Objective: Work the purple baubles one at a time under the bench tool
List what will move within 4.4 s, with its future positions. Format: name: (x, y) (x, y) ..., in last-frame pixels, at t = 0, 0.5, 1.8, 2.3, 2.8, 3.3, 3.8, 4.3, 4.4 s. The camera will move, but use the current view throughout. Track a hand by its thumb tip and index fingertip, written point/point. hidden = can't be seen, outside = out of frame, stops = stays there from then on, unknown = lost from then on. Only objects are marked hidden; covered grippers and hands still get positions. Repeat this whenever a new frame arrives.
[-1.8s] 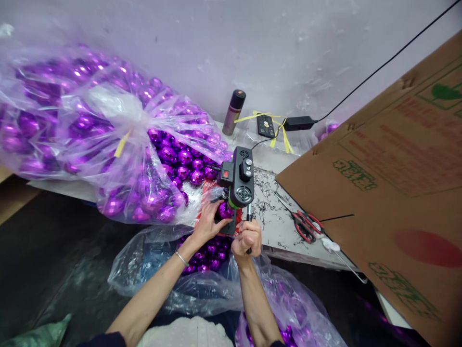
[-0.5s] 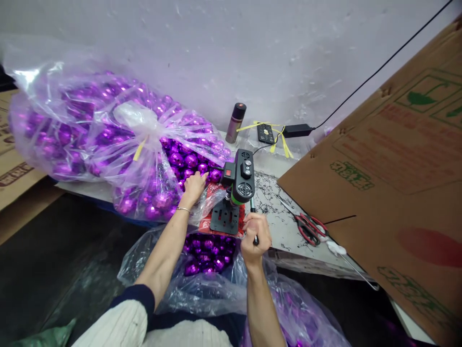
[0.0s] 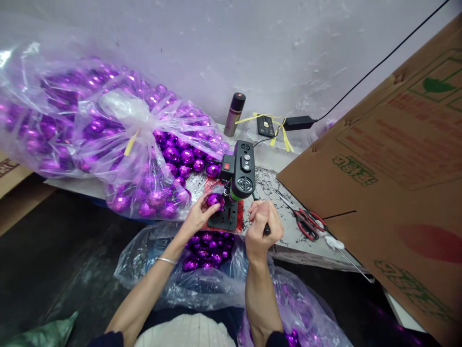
shiny purple bauble: (215, 201) (224, 206) (227, 208) (228, 208) (228, 207) (225, 223) hidden hidden hidden
shiny purple bauble: (213, 171) (213, 171) (213, 171) (213, 171) (213, 171) (213, 171) (214, 170) (208, 183) (210, 198)
black-handled drill press lever: (263, 220) (261, 224) (250, 229) (250, 231) (249, 230) (261, 223) (252, 228) (258, 227) (262, 223)
left hand: (218, 204)/(214, 192) (225, 213)/(224, 198) (230, 216)/(226, 199) (230, 216)/(226, 200) (230, 216)/(227, 199) (226, 231)/(224, 213) (217, 176)/(215, 167) (215, 185)/(208, 175) (212, 196)/(211, 191)
right hand: (260, 207)/(249, 222) (258, 213)/(246, 225) (250, 228)/(238, 232) (250, 229)/(238, 233) (249, 230)/(237, 233) (258, 213)/(247, 225) (252, 219)/(240, 230) (255, 216)/(244, 228) (257, 212)/(247, 225)

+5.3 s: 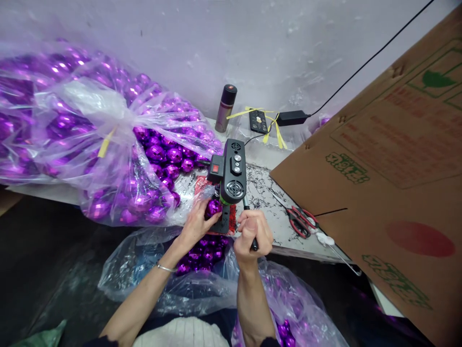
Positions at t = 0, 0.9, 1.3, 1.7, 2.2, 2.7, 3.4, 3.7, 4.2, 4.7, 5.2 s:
shiny purple bauble: (214, 208) (217, 209) (218, 210) (219, 210) (219, 209) (219, 209) (220, 209) (214, 224) hidden hidden hidden
shiny purple bauble: (187, 166) (187, 166) (187, 166) (187, 166) (187, 166) (187, 166) (187, 166) (187, 166) (188, 164) (191, 169) (208, 204)
black-handled drill press lever: (252, 233) (248, 235) (241, 236) (240, 236) (248, 236) (241, 236) (238, 237) (253, 232) (244, 236) (248, 234) (254, 229)
left hand: (219, 212)/(214, 200) (222, 214)/(217, 200) (222, 214)/(218, 200) (223, 213)/(218, 200) (223, 213)/(219, 199) (223, 213)/(218, 199) (223, 212)/(219, 199) (218, 233)/(215, 215) (192, 168)/(195, 161) (197, 172)/(191, 163) (213, 207)/(207, 195)
right hand: (248, 221)/(236, 231) (244, 228)/(233, 237) (242, 234)/(229, 239) (241, 234)/(229, 239) (245, 227)/(234, 237) (241, 230)/(230, 238) (238, 232)/(228, 238) (250, 220)/(237, 233) (244, 226)/(231, 238) (247, 222)/(234, 236) (251, 214)/(239, 231)

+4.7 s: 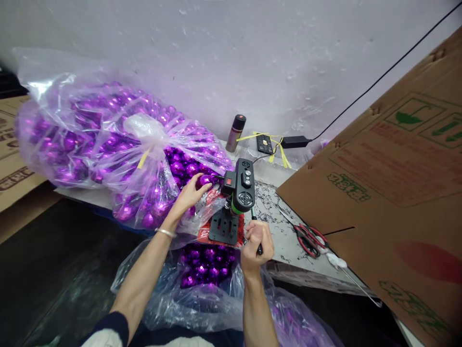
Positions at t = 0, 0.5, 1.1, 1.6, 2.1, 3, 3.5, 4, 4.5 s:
shiny purple bauble: (205, 181) (219, 214) (227, 220) (228, 220) (228, 221) (223, 231) hidden hidden hidden
shiny purple bauble: hidden (192, 185) (192, 185) (192, 185) (192, 185) (192, 185) (190, 184) (200, 191) (219, 217)
left hand: (211, 184)/(205, 176) (224, 218)/(218, 206) (230, 228)/(227, 212) (231, 228)/(227, 212) (231, 228)/(227, 212) (225, 241)/(221, 221) (197, 182)/(193, 181) (205, 186)/(201, 181) (225, 221)/(217, 208)
right hand: (257, 227)/(245, 241) (261, 220)/(250, 235) (259, 224)/(248, 236) (251, 237)/(239, 245) (250, 241)/(239, 246) (259, 225)/(247, 237) (254, 231)/(242, 241) (256, 228)/(245, 240) (258, 227)/(246, 239)

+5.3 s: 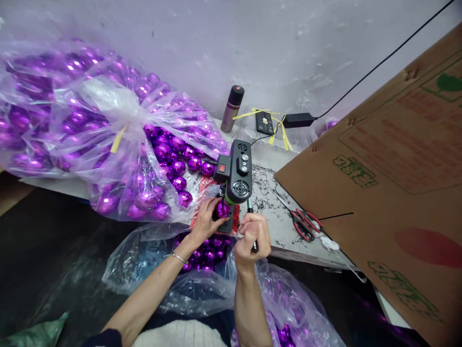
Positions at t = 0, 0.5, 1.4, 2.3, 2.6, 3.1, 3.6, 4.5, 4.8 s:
shiny purple bauble: (207, 169) (207, 169) (207, 169) (208, 166) (210, 170) (199, 198) (218, 211) (220, 207) (220, 207)
black-handled drill press lever: (253, 235) (245, 236) (239, 238) (247, 235) (248, 235) (258, 230) (258, 231) (245, 235) (244, 235)
left hand: (225, 215)/(221, 198) (226, 218)/(221, 200) (226, 216)/(223, 199) (214, 167)/(213, 163) (211, 177)/(212, 166) (204, 194)/(203, 184) (223, 217)/(217, 201) (225, 215)/(222, 199) (225, 215)/(221, 199)
right hand: (250, 224)/(238, 235) (246, 232)/(233, 238) (243, 234)/(230, 238) (247, 226)/(234, 236) (246, 225)/(234, 235) (256, 216)/(242, 232) (256, 216)/(243, 231) (246, 231)/(233, 237) (245, 233)/(233, 237)

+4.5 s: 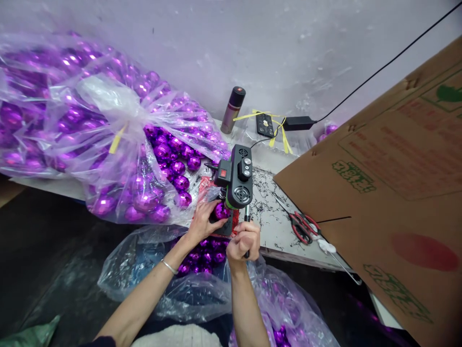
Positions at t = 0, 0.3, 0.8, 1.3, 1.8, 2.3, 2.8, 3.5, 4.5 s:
shiny purple bauble: (221, 211) (222, 211) (223, 210) (214, 239) hidden hidden hidden hidden hidden
shiny purple bauble: (181, 182) (181, 182) (181, 182) (181, 182) (186, 181) (204, 200) (219, 209) (222, 212) (222, 212)
black-handled drill press lever: (246, 240) (246, 240) (242, 241) (254, 240) (252, 241) (263, 233) (264, 235) (261, 239) (247, 241)
left hand: (225, 218)/(222, 202) (225, 218)/(221, 202) (226, 218)/(222, 201) (197, 210)/(205, 199) (183, 187)/(192, 178) (207, 209)/(206, 187) (222, 220)/(220, 199) (224, 222)/(222, 202) (226, 222)/(222, 203)
right hand: (248, 236)/(234, 242) (246, 238)/(234, 242) (243, 236)/(232, 242) (254, 228)/(240, 239) (251, 230)/(238, 240) (263, 220)/(248, 235) (262, 219)/(248, 236) (259, 224)/(245, 239) (248, 238)/(234, 242)

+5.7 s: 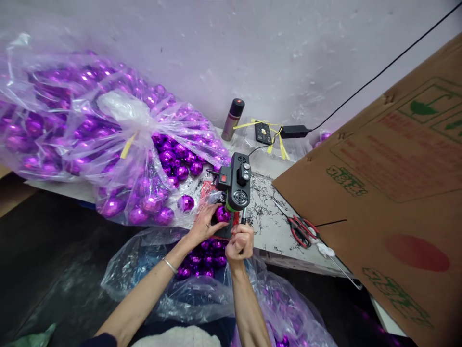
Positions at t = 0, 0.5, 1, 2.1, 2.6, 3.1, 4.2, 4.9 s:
shiny purple bauble: (223, 214) (216, 249) hidden hidden hidden hidden hidden hidden
shiny purple bauble: (186, 203) (186, 203) (190, 201) (222, 218) (223, 219) (222, 216) stops
black-handled drill press lever: (242, 241) (256, 238) (254, 238) (261, 236) (260, 238) (257, 239) (246, 241) (260, 235)
left hand: (226, 222)/(223, 205) (210, 236)/(212, 216) (184, 208)/(196, 195) (222, 229)/(223, 208) (222, 231)/(223, 209) (225, 227)/(223, 206) (226, 224)/(223, 206) (226, 227)/(223, 207)
right hand: (245, 238)/(233, 243) (257, 225)/(243, 238) (252, 228)/(240, 240) (260, 223)/(245, 237) (258, 225)/(245, 238) (255, 228)/(242, 240) (247, 238)/(235, 243) (260, 225)/(245, 237)

